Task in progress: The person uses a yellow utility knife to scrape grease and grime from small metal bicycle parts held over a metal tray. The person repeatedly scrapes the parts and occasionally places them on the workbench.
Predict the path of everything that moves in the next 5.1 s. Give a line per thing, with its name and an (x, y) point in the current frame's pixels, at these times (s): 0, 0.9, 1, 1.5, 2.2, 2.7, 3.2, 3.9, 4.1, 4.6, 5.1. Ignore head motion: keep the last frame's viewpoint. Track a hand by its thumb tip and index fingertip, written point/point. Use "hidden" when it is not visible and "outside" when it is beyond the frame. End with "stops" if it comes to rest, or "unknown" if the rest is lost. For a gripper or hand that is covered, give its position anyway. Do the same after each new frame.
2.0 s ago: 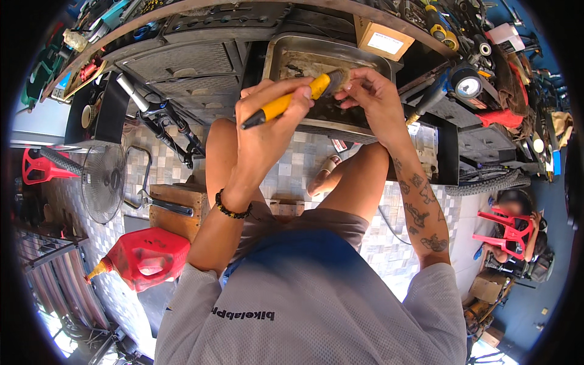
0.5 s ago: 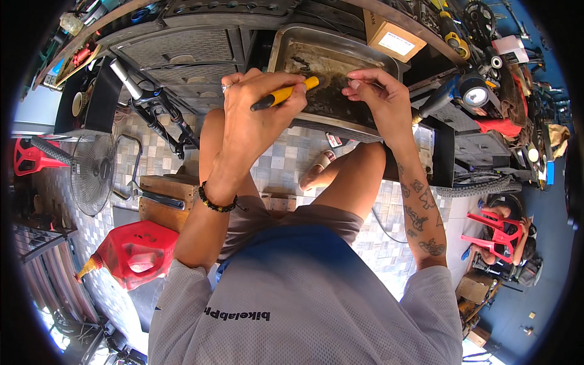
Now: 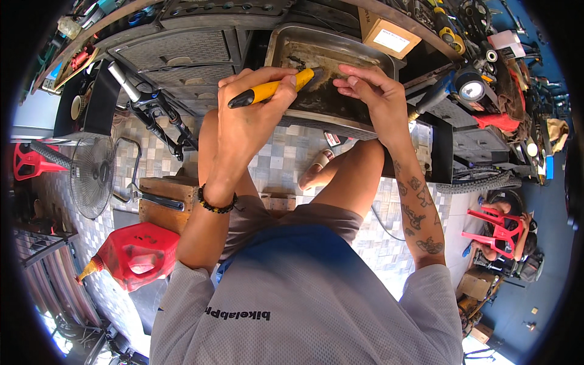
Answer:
yellow-handled brush with black tip: (276, 88) (281, 86) (288, 88) (294, 91) (295, 106) (314, 87) (291, 92) (290, 95) (285, 91) (284, 88) (280, 85)
small metal bolt: (341, 76) (344, 85) (346, 83) (345, 83) (346, 89) (350, 82) (348, 83) (346, 75) (349, 74) (344, 73) (342, 77)
left hand: (287, 81)/(286, 73) (296, 80)/(301, 70) (302, 79)/(306, 68) (303, 88)/(307, 71) (303, 103)/(309, 83) (322, 85)/(312, 78) (323, 86)/(317, 82) (321, 87)/(312, 84) (318, 83)/(311, 80) (316, 77)/(311, 74) (312, 75)/(309, 64)
right hand: (349, 79)/(340, 68) (348, 85)/(348, 74) (351, 79)/(353, 66) (348, 82)/(348, 73) (344, 86)/(346, 75) (354, 83)/(347, 75) (346, 81)/(338, 75) (350, 74)/(344, 69) (349, 77)/(345, 70) (345, 75)/(344, 64) (346, 79)/(339, 68)

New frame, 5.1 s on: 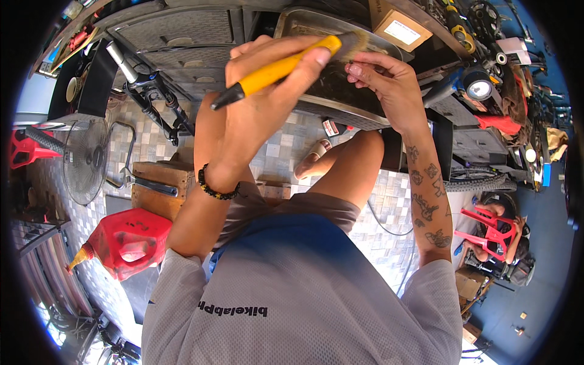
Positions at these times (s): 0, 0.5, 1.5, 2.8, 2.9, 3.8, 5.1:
yellow-handled brush with black tip: (288, 66) (300, 89) (295, 77) (295, 76) (295, 74) (290, 73) (278, 66)
small metal bolt: (349, 64) (351, 72) (351, 77) (350, 74) (348, 75) (355, 70) (352, 66)
left hand: (323, 57)/(320, 46) (330, 83)/(328, 66) (328, 78)/(329, 63) (327, 73)/(325, 65) (326, 70)/(324, 62) (321, 71)/(320, 58) (310, 63)/(311, 57)
right hand: (354, 67)/(347, 56) (356, 70)/(352, 57) (353, 76)/(350, 67) (351, 75)/(348, 64) (351, 76)/(346, 65) (356, 72)/(351, 58) (356, 71)/(355, 63)

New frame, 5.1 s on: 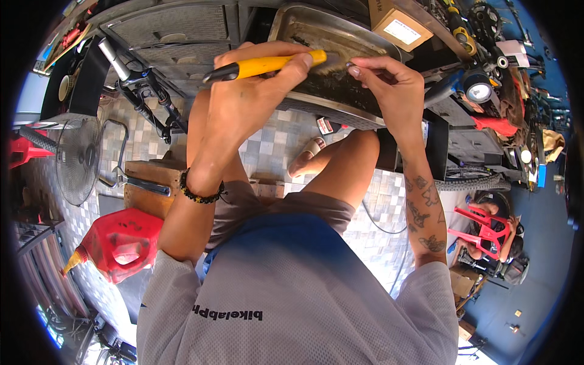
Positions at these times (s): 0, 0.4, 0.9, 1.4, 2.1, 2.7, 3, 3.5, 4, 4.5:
yellow-handled brush with black tip: (274, 64) (271, 65) (275, 71) (278, 88) (277, 97) (253, 67) (273, 76) (283, 72) (287, 72) (277, 58)
small metal bolt: (349, 65) (349, 60) (350, 60) (347, 71) outside hidden hidden hidden hidden hidden
small metal bolt: hidden hidden hidden hidden hidden hidden (294, 41) (309, 35) (322, 34) (334, 47)
left hand: (307, 62)/(308, 55) (299, 59)/(296, 51) (310, 62)/(305, 56) (299, 78)/(296, 66) (298, 85)/(295, 73) (272, 53)/(260, 55) (285, 66)/(276, 67) (298, 64)/(287, 67) (304, 65)/(292, 68) (304, 50)/(298, 46)
right hand: (354, 70)/(353, 62) (351, 67)/(349, 59) (353, 65)/(355, 57) (352, 73)/(352, 65) outside (324, 42)/(323, 37) (302, 46)/(304, 39) (314, 36)/(316, 31) (322, 36)/(323, 31) (337, 48)/(334, 40)

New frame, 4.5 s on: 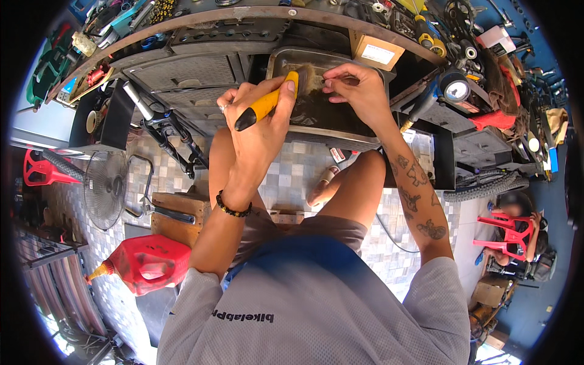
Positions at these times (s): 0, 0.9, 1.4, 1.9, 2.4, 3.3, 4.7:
yellow-handled brush with black tip: (274, 99) (295, 114) (306, 125) (294, 119) (287, 110) (298, 119) (283, 119)
small metal bolt: (325, 80) (330, 86) (340, 88) (342, 84) (346, 88) stops
left hand: (293, 89)/(289, 86) (308, 102)/(303, 88) (319, 111)/(317, 97) (312, 110)/(307, 103) (305, 101)/(299, 97) (316, 107)/(311, 101) (301, 103)/(297, 95)
right hand: (327, 81)/(324, 74) (334, 89)/(332, 83) (338, 88)/(338, 82) (345, 86)/(343, 76) (344, 93)/(343, 82) (344, 98)/(356, 82) (349, 92)/(347, 82)

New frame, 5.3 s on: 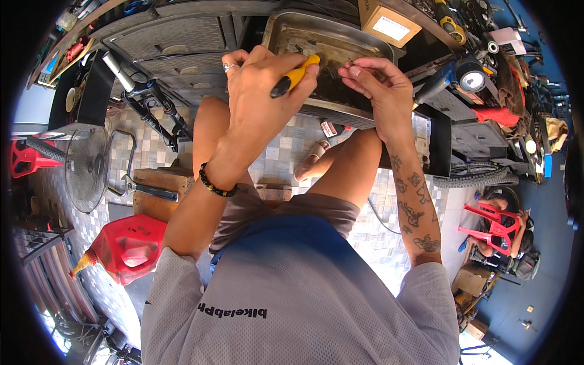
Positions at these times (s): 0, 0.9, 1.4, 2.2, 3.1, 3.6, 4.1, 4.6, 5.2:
yellow-handled brush with black tip: (297, 76) (289, 88) (279, 83) (284, 77) (276, 71) (279, 76) (279, 73) (289, 86) (281, 73)
small metal bolt: (349, 64) (350, 66) (349, 67) (340, 77) (348, 69) stops
left hand: (313, 69)/(304, 65) (311, 80)/(308, 69) (305, 78)/(301, 67) (311, 70)/(311, 59) (307, 66)/(308, 56) (299, 74)/(300, 63) (310, 67)/(313, 60) (305, 86)/(307, 74) (304, 59)/(309, 54)
right hand: (353, 68)/(353, 61) (354, 69)/(351, 61) (349, 73)/(347, 57) (341, 78)/(340, 70) (346, 77)/(343, 63) (350, 75)/(348, 59) (347, 78)/(344, 66) (350, 75)/(348, 60) (350, 65)/(355, 52)

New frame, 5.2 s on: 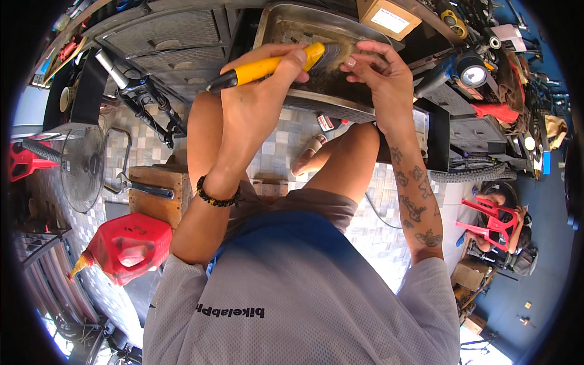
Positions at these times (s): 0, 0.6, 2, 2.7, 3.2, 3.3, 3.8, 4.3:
yellow-handled brush with black tip: (276, 66) (284, 68) (283, 79) (285, 82) (284, 78) (276, 77) (288, 89) (272, 86)
small metal bolt: (347, 60) (341, 62) (344, 56) (348, 58) (344, 62) (351, 59) outside outside
left hand: (300, 51)/(304, 46) (306, 61)/(304, 55) (305, 69)/(303, 60) (303, 68)/(302, 55) (298, 68)/(296, 57) (289, 67)/(288, 58) (302, 83)/(301, 68) (285, 80)/(284, 65)
right hand: (347, 58)/(353, 44) (340, 64)/(345, 53) (347, 58)/(351, 41) (345, 62)/(358, 34) (344, 67)/(346, 50) (355, 67)/(356, 52) outside outside

